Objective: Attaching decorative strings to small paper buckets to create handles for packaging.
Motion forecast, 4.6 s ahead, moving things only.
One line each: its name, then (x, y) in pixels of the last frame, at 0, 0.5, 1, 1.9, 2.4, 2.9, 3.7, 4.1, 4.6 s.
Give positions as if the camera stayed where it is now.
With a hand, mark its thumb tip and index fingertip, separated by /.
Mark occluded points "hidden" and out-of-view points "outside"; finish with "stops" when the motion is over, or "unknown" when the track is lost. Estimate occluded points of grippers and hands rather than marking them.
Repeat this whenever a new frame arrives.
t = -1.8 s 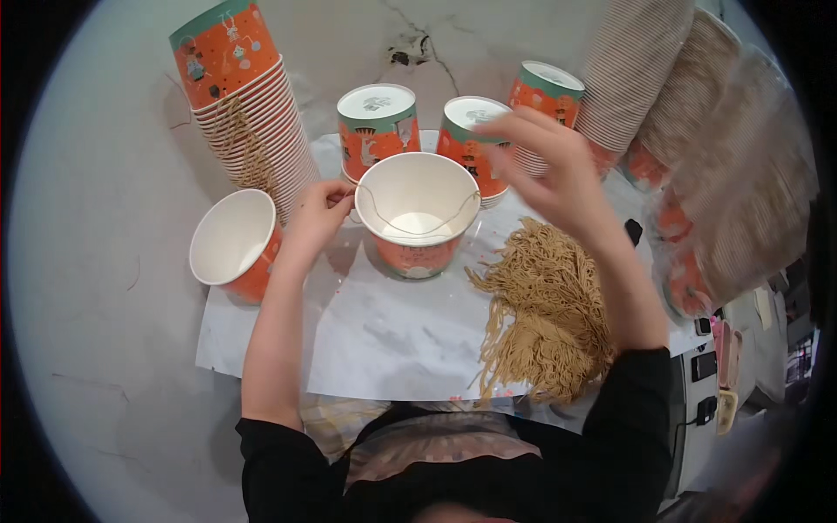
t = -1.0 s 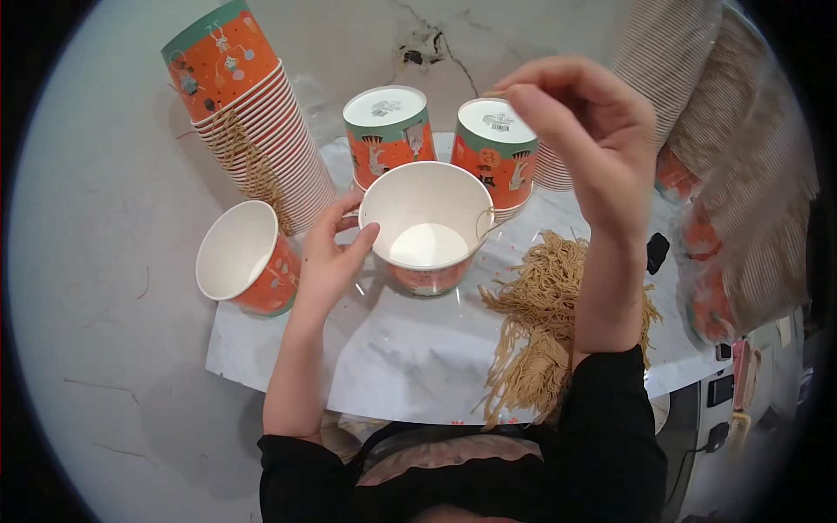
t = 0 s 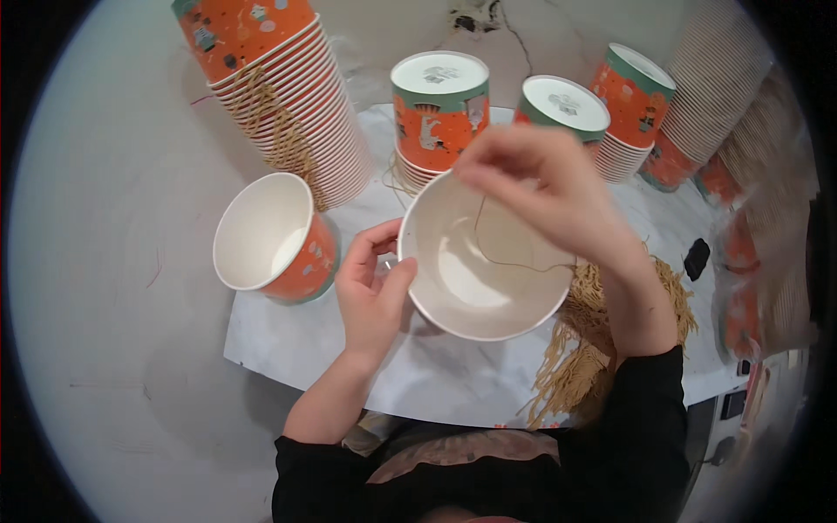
orange paper bucket: (487, 254) (439, 209) (445, 200) (474, 204) (476, 201) (430, 212) (471, 258) stops
tan string: (488, 259) (528, 177) (563, 224) (464, 283) (461, 279) (511, 139) hidden hidden hidden
left hand: (417, 261)/(405, 223) (386, 254)/(368, 228) (391, 247)/(369, 229) (423, 258)/(399, 233) (405, 255)/(404, 208) (413, 255)/(406, 238) (407, 260)/(424, 221) (407, 260)/(429, 223) (410, 250)/(436, 226)

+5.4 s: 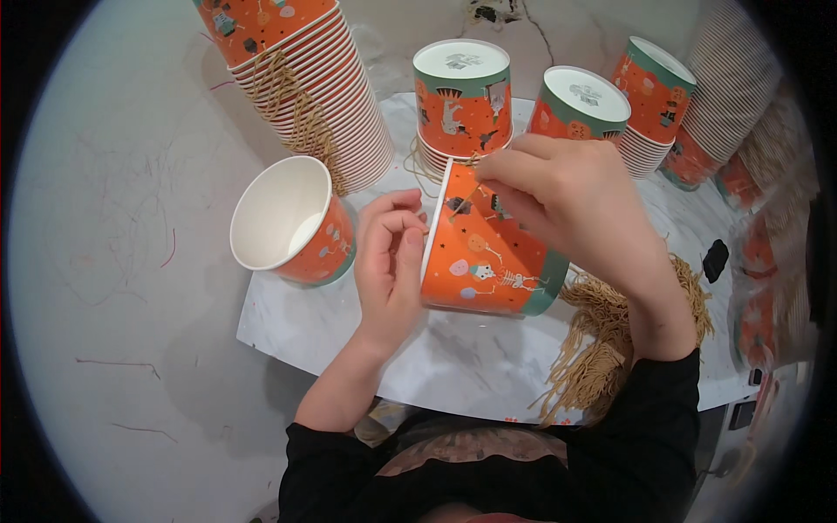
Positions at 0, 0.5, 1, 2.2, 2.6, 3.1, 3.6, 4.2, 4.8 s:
orange paper bucket: (490, 242) (457, 283) (463, 327) (486, 252) (481, 261) (496, 303) (484, 294) (490, 304) (487, 301)
tan string: (471, 194) (471, 206) (471, 222) (461, 178) (473, 155) (417, 297) (408, 280) (424, 288) (444, 266)
left hand: (414, 229)/(422, 224) (406, 264)/(411, 256) (439, 191)/(455, 196) (426, 201)/(420, 199) (452, 139)/(449, 134) (471, 208)/(459, 203) (461, 200)/(444, 193) (467, 204)/(460, 191) (467, 186)/(456, 180)
right hand: (516, 193)/(505, 181) (439, 300)/(441, 263) (476, 207)/(469, 201) (493, 159)/(486, 162) (499, 160)/(493, 168) (518, 198)/(502, 208) (516, 122)/(503, 124) (508, 181)/(508, 176) (481, 175)/(480, 172)

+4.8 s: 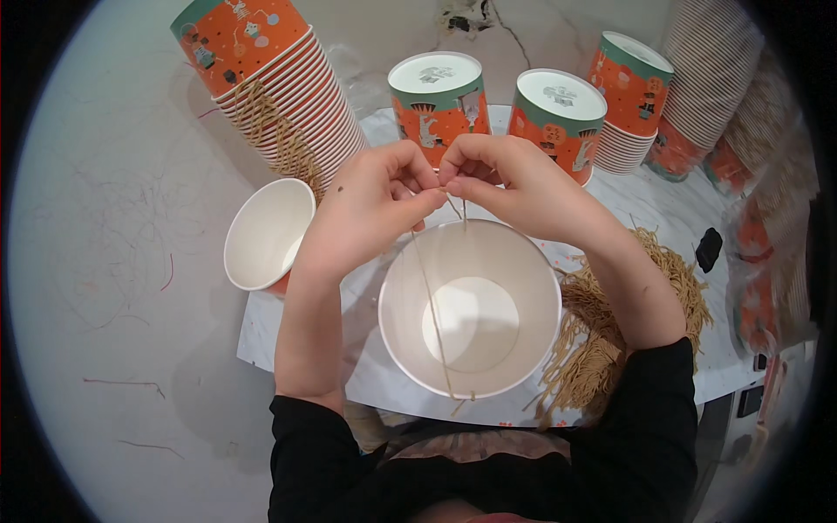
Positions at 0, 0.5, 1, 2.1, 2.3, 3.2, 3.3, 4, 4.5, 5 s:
orange paper bucket: (469, 309) (469, 308) (466, 307) (459, 286) (462, 282) (457, 272) stops
tan string: (425, 277) (445, 293) (448, 292) (444, 266) (446, 258) (435, 251) (437, 251) (433, 254) stops
left hand: (442, 198)/(431, 194) (438, 205)/(440, 205) (444, 190)/(433, 191) (440, 172)/(439, 167) (442, 170)/(444, 165) (433, 157)/(423, 150) (430, 161)/(422, 154) (428, 162)/(425, 173) (417, 165)/(418, 179) (414, 157)/(415, 162)
right hand: (455, 186)/(456, 183) (474, 205)/(468, 202) (451, 215)/(471, 200) (454, 168)/(459, 172) (451, 159)/(453, 167) (445, 162)/(443, 171) (444, 166)/(442, 173) (437, 174)/(440, 177) (443, 175)/(450, 177) (440, 178)/(449, 179)

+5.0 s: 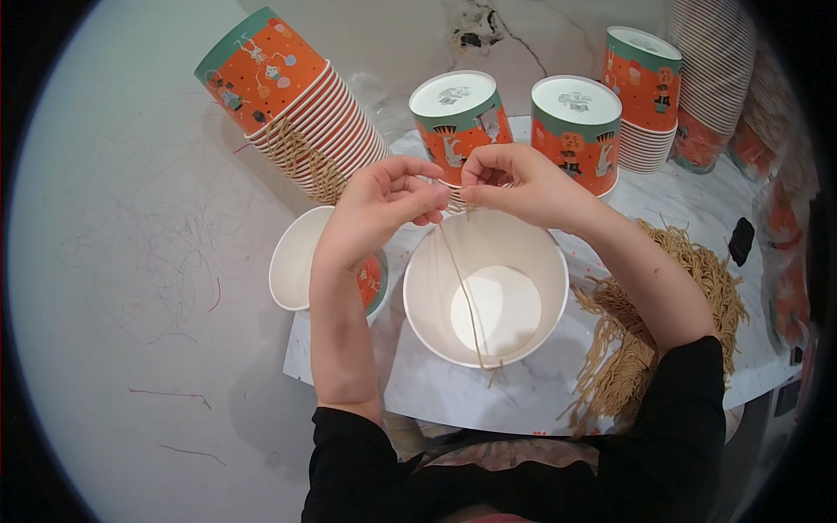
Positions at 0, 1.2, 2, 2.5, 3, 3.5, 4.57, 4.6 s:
orange paper bucket: (485, 288) (489, 285) (490, 282) (493, 281) (490, 282) (490, 283) (506, 278) (506, 278)
tan string: (458, 272) (471, 275) (468, 272) (482, 272) stops
left hand: (437, 180)/(440, 184) (440, 188)/(448, 181) (473, 205)/(466, 200) (458, 199)/(460, 199) (454, 206)/(458, 209) (453, 195)/(454, 203) (471, 181)/(456, 170) (472, 180)/(457, 169)
right hand: (465, 197)/(474, 197) (478, 220)/(484, 214) (481, 177)/(487, 176) (483, 178)/(491, 178) (479, 187)/(484, 185) (482, 178)/(490, 176) (480, 189)/(497, 185) (481, 191)/(498, 186)

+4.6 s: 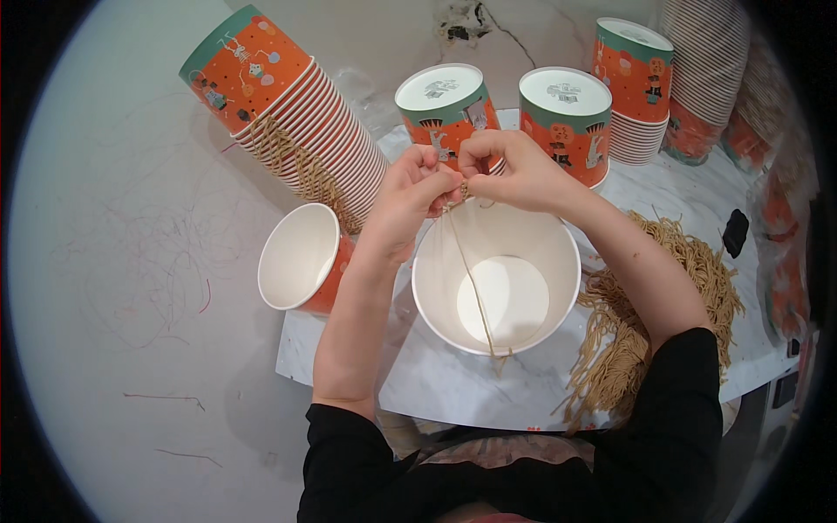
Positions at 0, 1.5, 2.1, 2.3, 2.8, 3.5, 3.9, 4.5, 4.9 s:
orange paper bucket: (496, 272) (491, 278) (474, 280) (474, 279) (473, 274) (476, 274) (484, 275) (493, 275) (495, 263)
tan string: (467, 264) (429, 259) (438, 256) (444, 258) (444, 259) (440, 257) (441, 259) (449, 261) (453, 275)
left hand: (459, 174)/(443, 163) (403, 155)/(385, 173) (452, 170)/(446, 165) (471, 196)/(465, 185) (463, 190)/(470, 188) (461, 185)/(459, 192) (458, 187)/(454, 197) (444, 202)/(444, 212) (460, 286)/(478, 253)
right hand: (468, 184)/(486, 179) (467, 188)/(465, 197) (478, 190)/(473, 200) (478, 191)/(474, 198) (478, 190)/(477, 194) (473, 181)/(465, 189) (482, 188)/(483, 193) (485, 194)/(475, 198) (486, 189)/(512, 198)

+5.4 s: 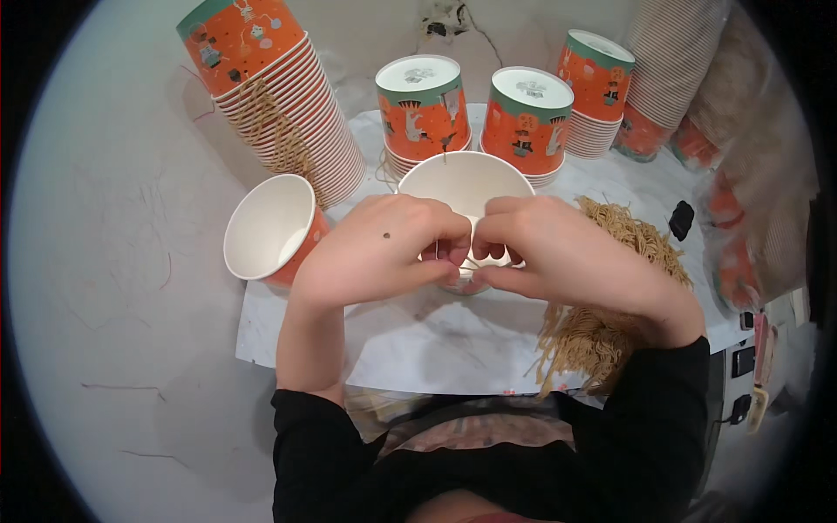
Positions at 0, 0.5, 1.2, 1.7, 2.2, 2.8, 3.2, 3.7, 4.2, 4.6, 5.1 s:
orange paper bucket: (466, 216) (462, 219) (457, 217) (456, 216) (448, 209) (450, 210) (456, 212) (455, 208) (459, 188) (490, 190) (421, 82)
tan string: (437, 248) (395, 230) (473, 281) (471, 271) (470, 276) (473, 267) (477, 265) (521, 245) (423, 103) (429, 140) (436, 185)
left hand: (446, 270)/(445, 258) (459, 295)/(460, 285) (452, 289)/(452, 283) (451, 281)/(448, 282) (458, 281)/(458, 279) (454, 279)/(452, 282) (454, 277)/(450, 280) (485, 270)/(487, 254) (467, 275)/(479, 266) (486, 287)/(499, 275) (415, 180)/(399, 154)
right hand: (485, 283)/(493, 258) (490, 285)/(490, 270) (502, 283)/(497, 273) (508, 270)/(503, 256) (491, 273)/(495, 263) (507, 259)/(514, 258) (511, 262)/(519, 260) (537, 216)/(532, 215) (531, 187)/(469, 214) (596, 173)/(519, 166) (467, 119)/(479, 69)

